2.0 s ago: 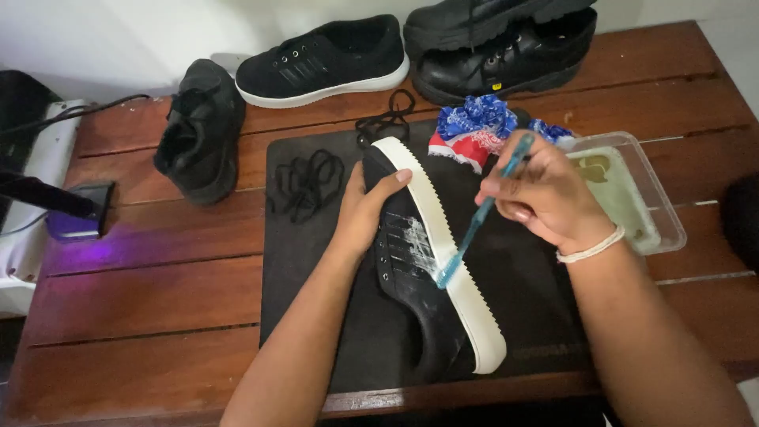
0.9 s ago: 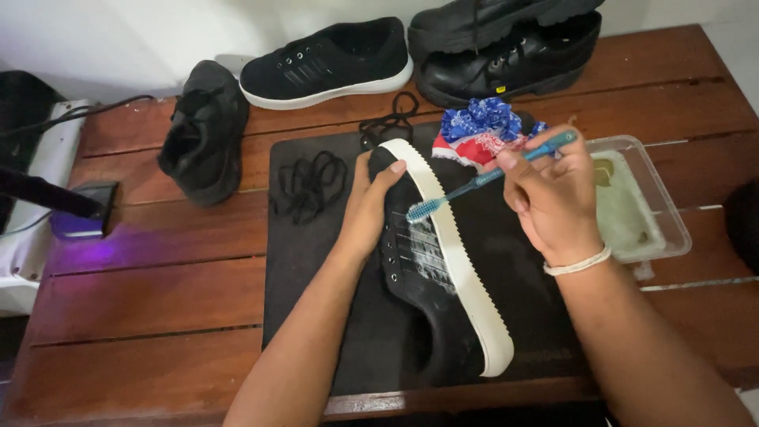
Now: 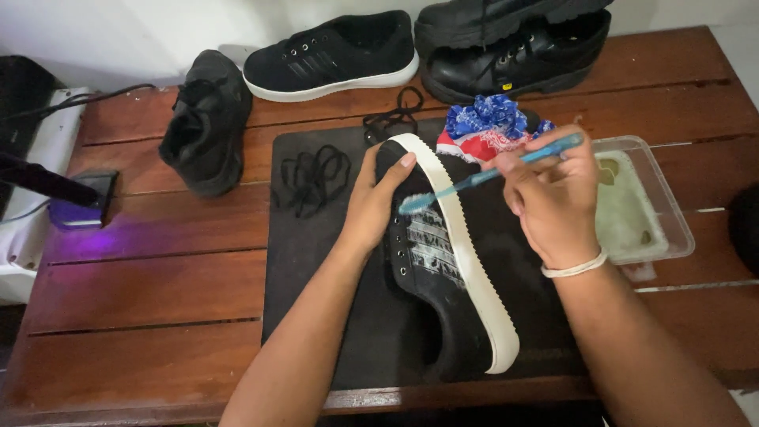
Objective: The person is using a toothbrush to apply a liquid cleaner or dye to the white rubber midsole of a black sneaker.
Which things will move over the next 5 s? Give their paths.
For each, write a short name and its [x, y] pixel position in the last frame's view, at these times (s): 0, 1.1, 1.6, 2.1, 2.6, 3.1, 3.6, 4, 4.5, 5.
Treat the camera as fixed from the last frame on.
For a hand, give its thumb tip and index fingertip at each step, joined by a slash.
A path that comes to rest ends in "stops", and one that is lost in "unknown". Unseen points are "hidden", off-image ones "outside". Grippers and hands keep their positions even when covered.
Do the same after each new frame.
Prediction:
blue toothbrush: [487, 176] [472, 205] [476, 220] [481, 242] [487, 230] [485, 228] [487, 255] [484, 269] [482, 265] [477, 285]
right hand: [501, 156]/[531, 145] [480, 175]/[497, 162] [481, 187]/[494, 171] [473, 216]/[486, 189] [480, 198]/[491, 172] [483, 200]/[492, 173] [476, 236]/[485, 201] [465, 263]/[475, 223] [475, 255]/[475, 212] [466, 283]/[471, 238]

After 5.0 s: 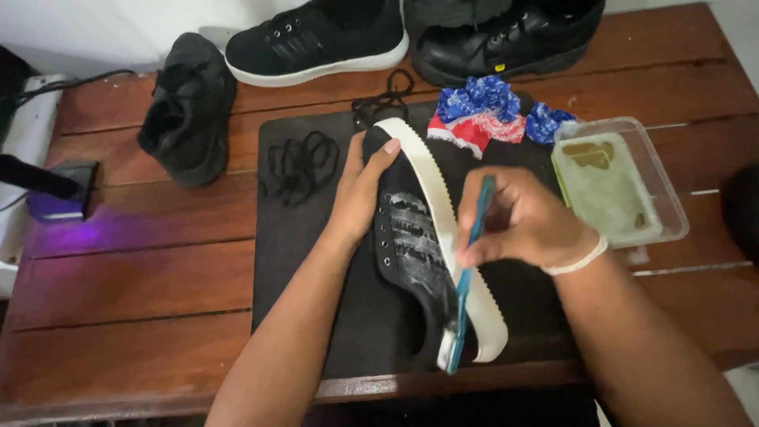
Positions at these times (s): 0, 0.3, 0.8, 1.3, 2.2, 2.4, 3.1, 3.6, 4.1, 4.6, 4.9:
blue toothbrush: [467, 273] [464, 256] [465, 213] [460, 231] [459, 254] [474, 222] [462, 291] [462, 311] [462, 313] [456, 322] [489, 233]
right hand: [456, 272]/[460, 225] [447, 238]/[455, 198] [467, 180]/[483, 156] [455, 205]/[475, 173] [448, 229]/[463, 194] [470, 191]/[488, 164] [455, 294]/[464, 251] [455, 318]/[467, 281] [448, 322]/[464, 288] [448, 333]/[466, 299] [492, 216]/[521, 185]

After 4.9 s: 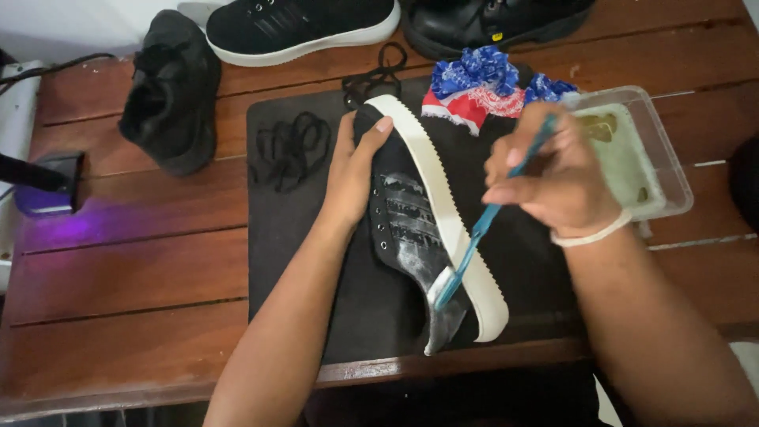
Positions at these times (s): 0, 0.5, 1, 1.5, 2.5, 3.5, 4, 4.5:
blue toothbrush: [489, 215] [482, 187] [479, 195] [472, 224] [456, 190] [475, 154] [465, 173] [468, 151]
right hand: [492, 196]/[522, 163] [479, 158]/[494, 131] [474, 166]/[488, 136] [457, 203]/[467, 166] [461, 157]/[488, 132] [473, 148]/[496, 132] [469, 159]/[491, 140] [480, 132]/[496, 121]

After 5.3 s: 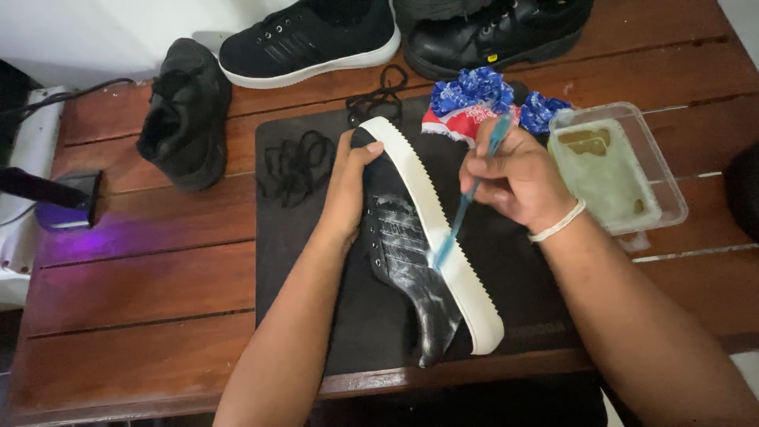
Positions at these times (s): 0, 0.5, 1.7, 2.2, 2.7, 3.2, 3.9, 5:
blue toothbrush: [471, 193] [468, 204] [464, 252] [460, 249] [454, 243] [455, 259] [472, 200] [463, 262]
left hand: [385, 141]/[377, 130] [379, 143]/[376, 134] [398, 142]/[378, 132] stops
right hand: [470, 164]/[483, 151] [463, 178]/[477, 162] [451, 247]/[459, 219] [447, 250]/[452, 217] [440, 234]/[445, 208] [440, 261]/[445, 237] [469, 181]/[479, 162] [457, 265]/[460, 228]

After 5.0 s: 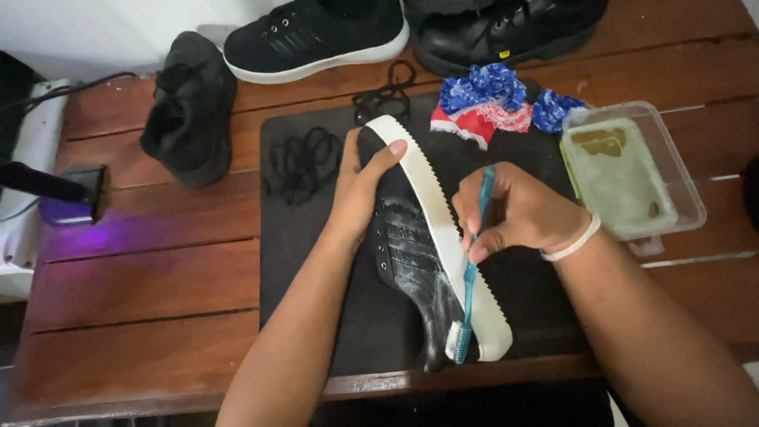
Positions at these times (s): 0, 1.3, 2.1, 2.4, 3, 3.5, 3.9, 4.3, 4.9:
blue toothbrush: [472, 263] [473, 236] [475, 218] [468, 212] [484, 250] [492, 231] [482, 270] [488, 245] [481, 271]
right hand: [466, 266]/[469, 228] [460, 228]/[467, 198] [470, 199]/[484, 178] [464, 193]/[477, 174] [482, 241]/[495, 213] [489, 222]/[506, 197] [471, 278]/[495, 249] [478, 237]/[500, 211] [472, 280]/[489, 249]

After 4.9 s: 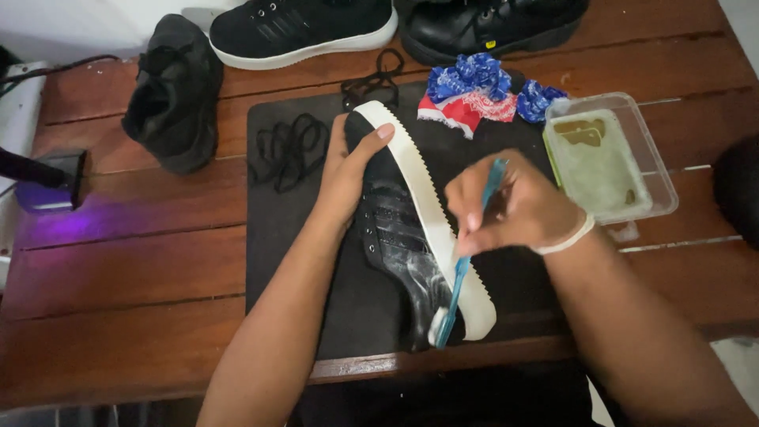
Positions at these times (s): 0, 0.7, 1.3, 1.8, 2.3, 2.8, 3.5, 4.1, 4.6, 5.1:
blue toothbrush: [466, 254] [457, 295] [475, 276] [474, 257] [465, 236] [463, 201] [463, 235] [460, 193] [455, 220] [453, 183]
right hand: [457, 262]/[474, 233] [443, 309]/[462, 291] [462, 287]/[480, 266] [462, 261]/[480, 236] [461, 230]/[474, 206] [460, 183]/[476, 167] [451, 225]/[468, 198] [461, 174]/[475, 155] [449, 205]/[472, 183] [456, 166]/[482, 161]

